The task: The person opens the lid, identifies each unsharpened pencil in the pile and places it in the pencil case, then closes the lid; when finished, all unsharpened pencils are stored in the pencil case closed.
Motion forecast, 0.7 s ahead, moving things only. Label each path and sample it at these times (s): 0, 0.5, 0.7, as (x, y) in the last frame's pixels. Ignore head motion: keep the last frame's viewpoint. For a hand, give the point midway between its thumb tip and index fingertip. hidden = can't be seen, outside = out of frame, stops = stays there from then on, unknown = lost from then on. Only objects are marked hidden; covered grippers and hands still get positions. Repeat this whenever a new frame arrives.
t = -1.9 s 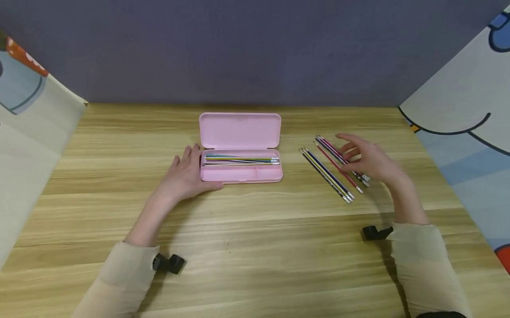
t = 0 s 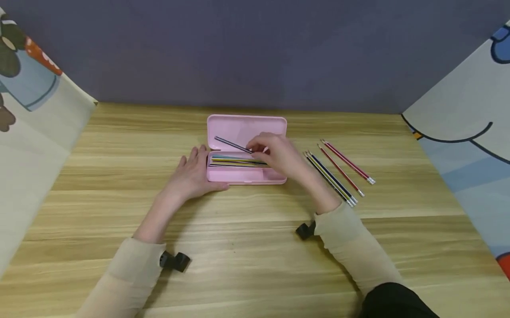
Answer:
dark blue striped pencil: (246, 150) (245, 164) (246, 164)

